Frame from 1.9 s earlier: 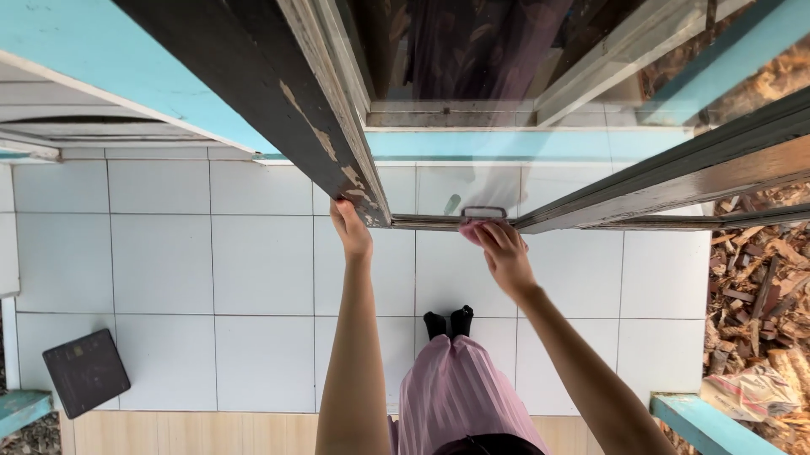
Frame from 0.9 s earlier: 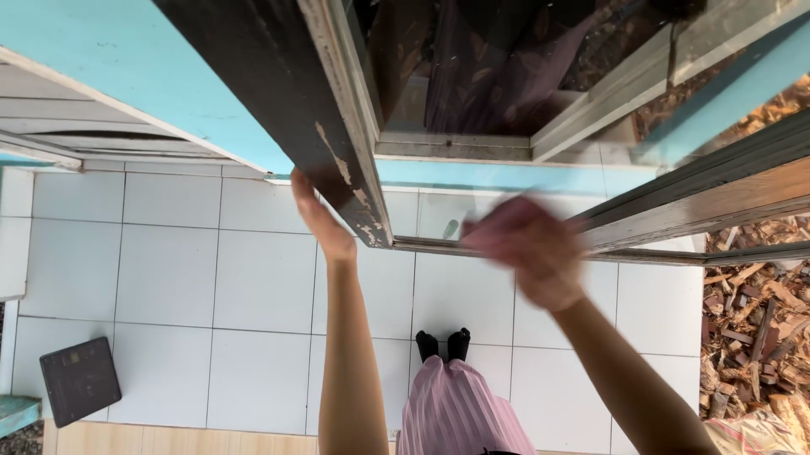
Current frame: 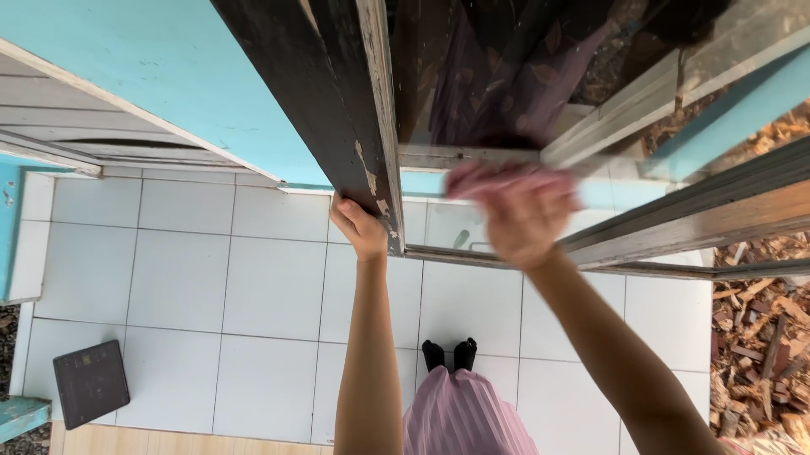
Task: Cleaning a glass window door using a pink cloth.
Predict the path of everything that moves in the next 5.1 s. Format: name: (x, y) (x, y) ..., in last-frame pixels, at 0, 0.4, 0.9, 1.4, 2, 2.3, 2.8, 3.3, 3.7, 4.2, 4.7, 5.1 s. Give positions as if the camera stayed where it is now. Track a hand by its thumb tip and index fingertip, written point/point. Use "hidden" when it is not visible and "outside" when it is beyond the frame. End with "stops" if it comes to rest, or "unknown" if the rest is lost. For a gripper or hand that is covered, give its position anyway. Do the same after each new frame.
pink cloth: (509, 185) (457, 268) (514, 220) (479, 281) (481, 257) (478, 270) (433, 227) (455, 246) (432, 244) (457, 254) (588, 163) (473, 271)
left hand: (342, 202)/(363, 198) (344, 206)/(364, 202) (339, 203)/(361, 200) (340, 206)/(348, 187) (347, 220)/(360, 205) (352, 222)/(365, 206) (348, 210)/(363, 188) (351, 212)/(362, 198) (364, 219)/(369, 207) (372, 234)/(375, 221) (340, 212)/(348, 180) (348, 216)/(360, 186)
right hand: (459, 202)/(475, 178) (457, 282)/(438, 270) (475, 221)/(488, 206) (487, 288)/(477, 279) (483, 266)/(472, 255) (476, 280)/(472, 267) (421, 237)/(405, 226) (444, 262)/(437, 255) (428, 254)/(413, 242) (455, 267)/(440, 260) (560, 223)/(563, 184) (464, 282)/(448, 273)

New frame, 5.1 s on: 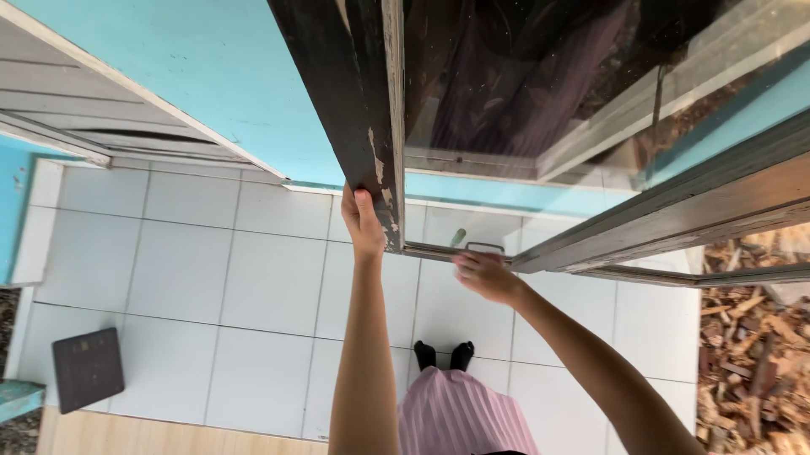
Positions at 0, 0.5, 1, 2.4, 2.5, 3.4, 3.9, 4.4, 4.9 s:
pink cloth: (476, 260) (503, 127) (477, 264) (497, 198) (459, 243) (484, 305) (458, 428) (480, 425) outside
left hand: (360, 193)/(371, 168) (357, 192)/(370, 169) (364, 197)/(377, 175) (359, 196)/(367, 172) (357, 200)/(365, 173) (448, 302)/(444, 281) (511, 436)/(506, 414) outside (314, 448)/outside
right hand: (467, 271)/(451, 262) (479, 166)/(461, 134) (475, 276)/(465, 268) (478, 216)/(464, 202) (458, 258)/(435, 248) (511, 317)/(499, 289) (506, 400)/(501, 348) (594, 381)/(593, 363) unknown

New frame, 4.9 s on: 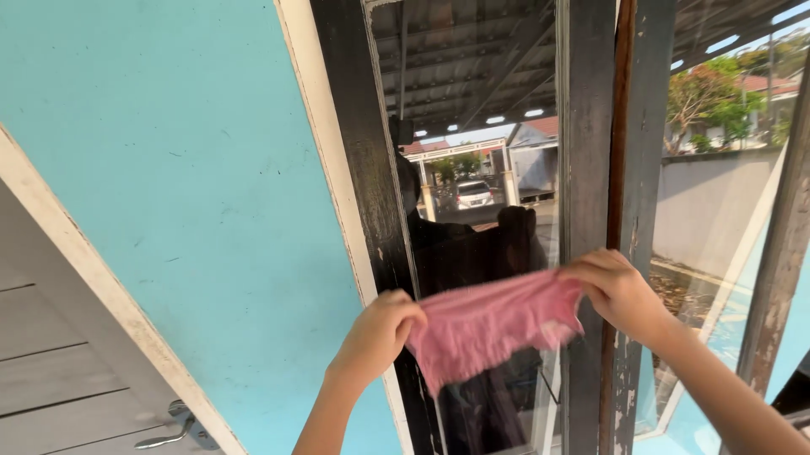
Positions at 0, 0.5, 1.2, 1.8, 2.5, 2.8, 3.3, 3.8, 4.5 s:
pink cloth: (494, 326) (492, 244) (494, 254) (488, 232) (501, 182) (503, 146) (502, 119) (469, 118) (455, 144)
left hand: (414, 325)/(420, 333) (447, 240)/(431, 227) (463, 262)/(452, 233) (469, 237)/(437, 207) (495, 222)/(459, 184) (505, 197)/(474, 160) (519, 179)/(474, 142) (504, 175)/(450, 146) (494, 192)/(435, 180)
right hand: (587, 282)/(564, 279) (555, 228)/(552, 203) (514, 262)/(532, 219) (499, 235)/(529, 191) (500, 171)/(544, 102) (496, 133)/(529, 33) (466, 108)/(455, 4) (437, 84)/(435, 17) (421, 131)/(387, 72)

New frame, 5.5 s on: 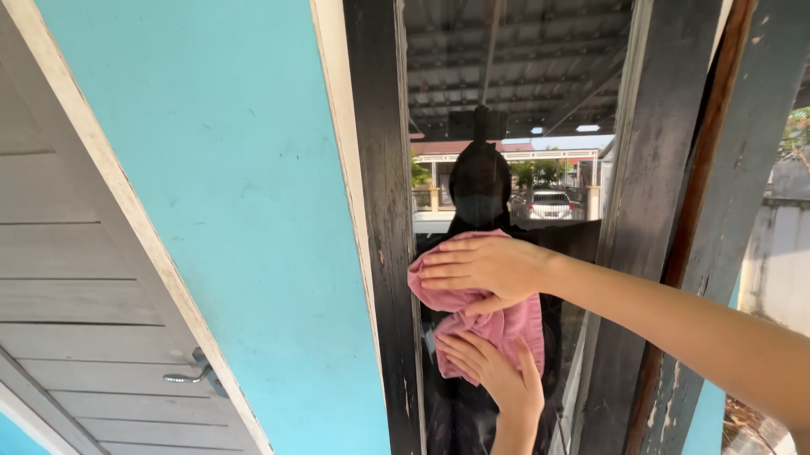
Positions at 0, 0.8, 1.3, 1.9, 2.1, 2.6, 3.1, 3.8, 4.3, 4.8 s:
pink cloth: (481, 306) (479, 115) (499, 96) (540, 110) (543, 140) (529, 228) (522, 286) (522, 202) (499, 150) (495, 185)
left hand: (519, 336)/(455, 326) (480, 130)/(444, 58) (498, 65)/(494, 21) (551, 111)/(587, 57) (559, 146)/(596, 93) (538, 244)/(578, 202) (530, 297)/(569, 266) (535, 233)/(560, 192) (484, 159)/(476, 114) (491, 191)/(480, 154)
right hand: (464, 315)/(422, 276) (495, 158)/(514, 92) (527, 149)/(524, 95) (494, 196)/(544, 137) (497, 218)/(548, 169) (489, 296)/(534, 258) (498, 355)/(544, 330) (512, 256)/(563, 225) (505, 161)/(537, 108) (496, 203)/(534, 150)

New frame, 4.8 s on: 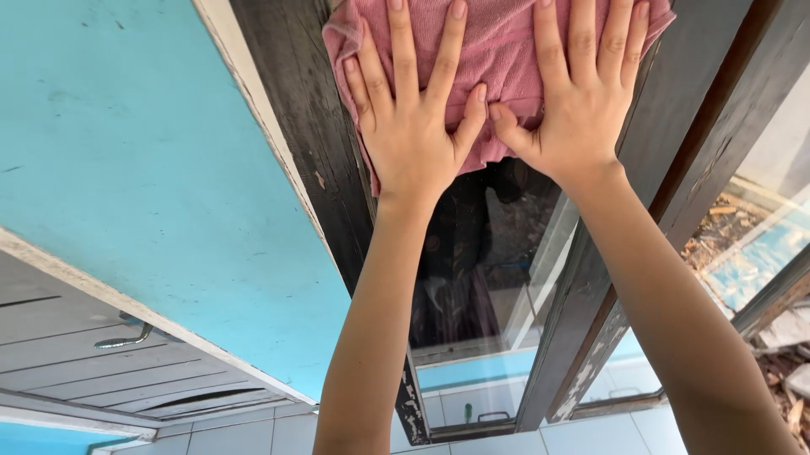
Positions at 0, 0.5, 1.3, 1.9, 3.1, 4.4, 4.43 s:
pink cloth: (487, 70) (489, 137) (491, 175) (481, 194) (489, 268) (487, 329) (487, 328)
left hand: (482, 81)/(461, 15) (477, 147)/(458, 96) (478, 188)/(459, 148) (472, 203)/(452, 167) (477, 279)/(468, 257) (472, 339)/(465, 321) (471, 339)/(465, 321)
right hand: (491, 101)/outside (488, 165)/(536, 82) (493, 202)/(526, 139) (481, 217)/(516, 164) (488, 287)/(517, 249) (496, 342)/(505, 308) (496, 342)/(505, 309)

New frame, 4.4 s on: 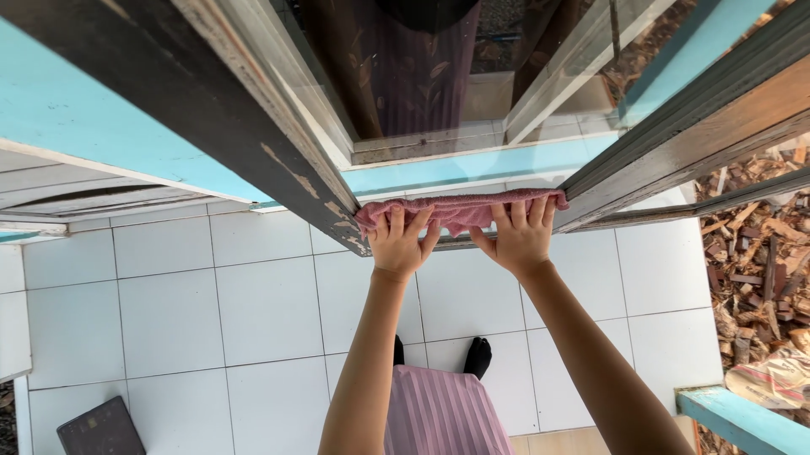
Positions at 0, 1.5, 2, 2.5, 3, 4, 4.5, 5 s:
pink cloth: (461, 211) (533, 109) (533, 158) (477, 214) (465, 240) (439, 285) outside outside
left hand: (436, 220)/(430, 201) (491, 133)/(478, 60) (503, 189)/(482, 132) (464, 219)/(450, 198) (448, 243)/(432, 232) (471, 306)/(460, 284) outside outside
right hand: (470, 226)/(493, 190) (544, 134)/(695, 3) (528, 179)/(664, 107) (473, 221)/(533, 197) (465, 241)/(495, 217) (489, 317)/(513, 283) (463, 407)/(471, 395) outside

